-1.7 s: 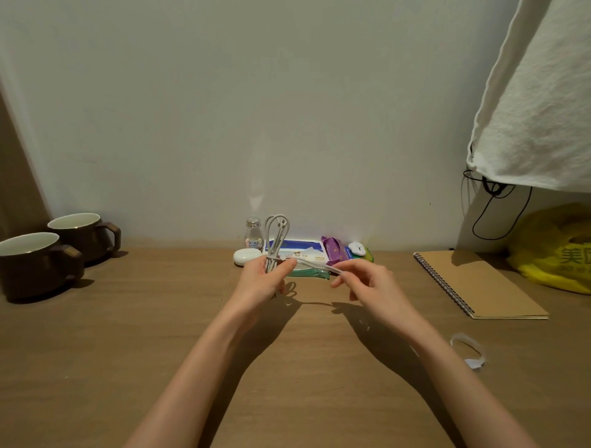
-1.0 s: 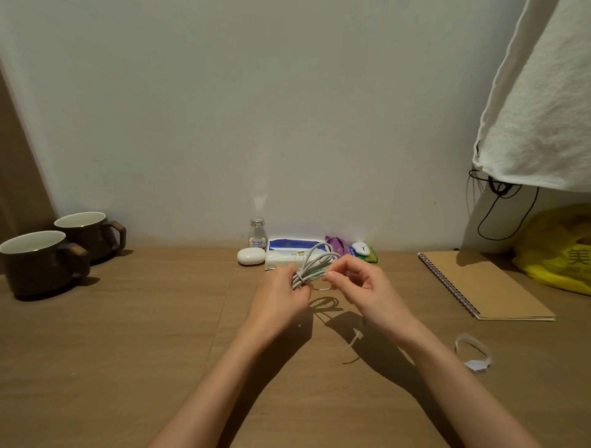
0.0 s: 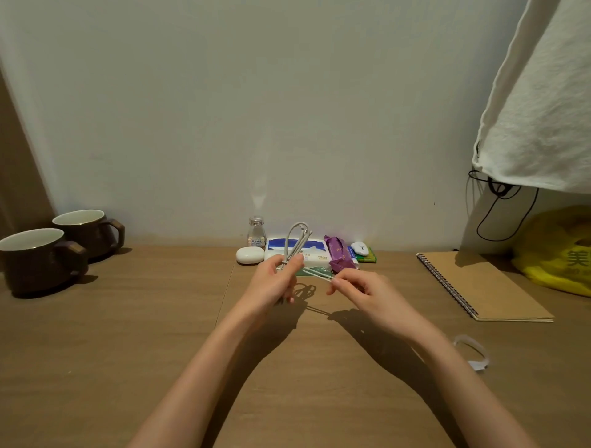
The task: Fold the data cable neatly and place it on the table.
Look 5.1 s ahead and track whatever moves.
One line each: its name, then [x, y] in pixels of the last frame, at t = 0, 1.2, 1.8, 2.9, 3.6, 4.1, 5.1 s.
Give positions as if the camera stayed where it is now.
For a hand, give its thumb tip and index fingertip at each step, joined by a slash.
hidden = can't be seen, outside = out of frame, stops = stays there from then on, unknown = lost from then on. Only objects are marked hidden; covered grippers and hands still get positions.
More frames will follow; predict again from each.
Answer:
white data cable: [287, 261] [331, 276] [303, 275] [315, 262] [323, 265] [320, 265] [327, 266]
left hand: [302, 254]/[304, 267] [342, 282]/[350, 282] [298, 274]/[298, 273] [322, 259]/[319, 257] [327, 262]/[333, 265] [321, 260]/[327, 263] [327, 265]/[328, 265]
right hand: [331, 278]/[325, 292] [352, 268]/[347, 280] [311, 292]/[310, 294] [328, 277]/[321, 269] [329, 264]/[330, 259] [328, 271]/[330, 259] [337, 273]/[333, 260]

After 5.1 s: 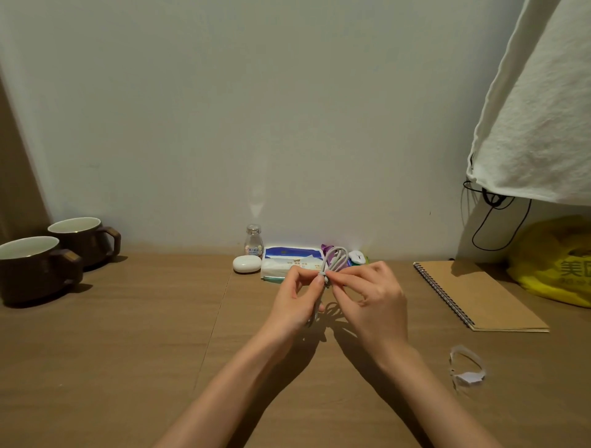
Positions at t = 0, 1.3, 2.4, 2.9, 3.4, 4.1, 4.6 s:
white data cable: [324, 276] [321, 275] [320, 271] [320, 271] [320, 266] [302, 265] [317, 279]
left hand: [324, 275]/[325, 275] [317, 274]/[328, 281] [310, 269]/[318, 258] [313, 270]/[318, 259] [318, 270]/[319, 261] [295, 263]/[298, 255] [312, 278]/[314, 271]
right hand: [334, 283]/[330, 269] [331, 273]/[327, 268] [321, 284]/[323, 272] [325, 284]/[330, 277] [333, 276]/[321, 274] [327, 283]/[318, 290] [319, 289]/[313, 295]

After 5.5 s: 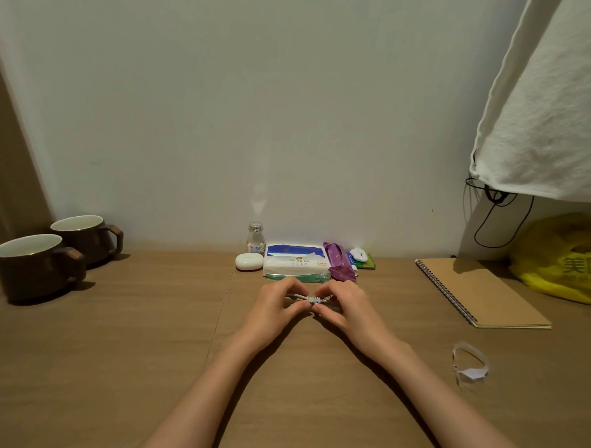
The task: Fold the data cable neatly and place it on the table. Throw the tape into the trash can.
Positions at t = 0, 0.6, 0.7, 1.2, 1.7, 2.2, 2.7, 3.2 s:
white data cable: [314, 300] [300, 282] stops
clear tape strip with white ends: [471, 364] [471, 364] [471, 364] [471, 364] [471, 364] [468, 382] [359, 355] outside
left hand: [312, 302]/[310, 292] [283, 277]/[285, 268] [282, 274]/[282, 266] [291, 278]/[292, 259] [439, 350]/[429, 324] [471, 383]/[436, 315] [374, 380]/[364, 328] outside
right hand: [312, 306]/[313, 296] [306, 284]/[306, 275] [305, 283]/[305, 274] [328, 281]/[317, 266] [464, 337]/[466, 319] [450, 348]/[448, 345] [363, 334]/[358, 328] outside

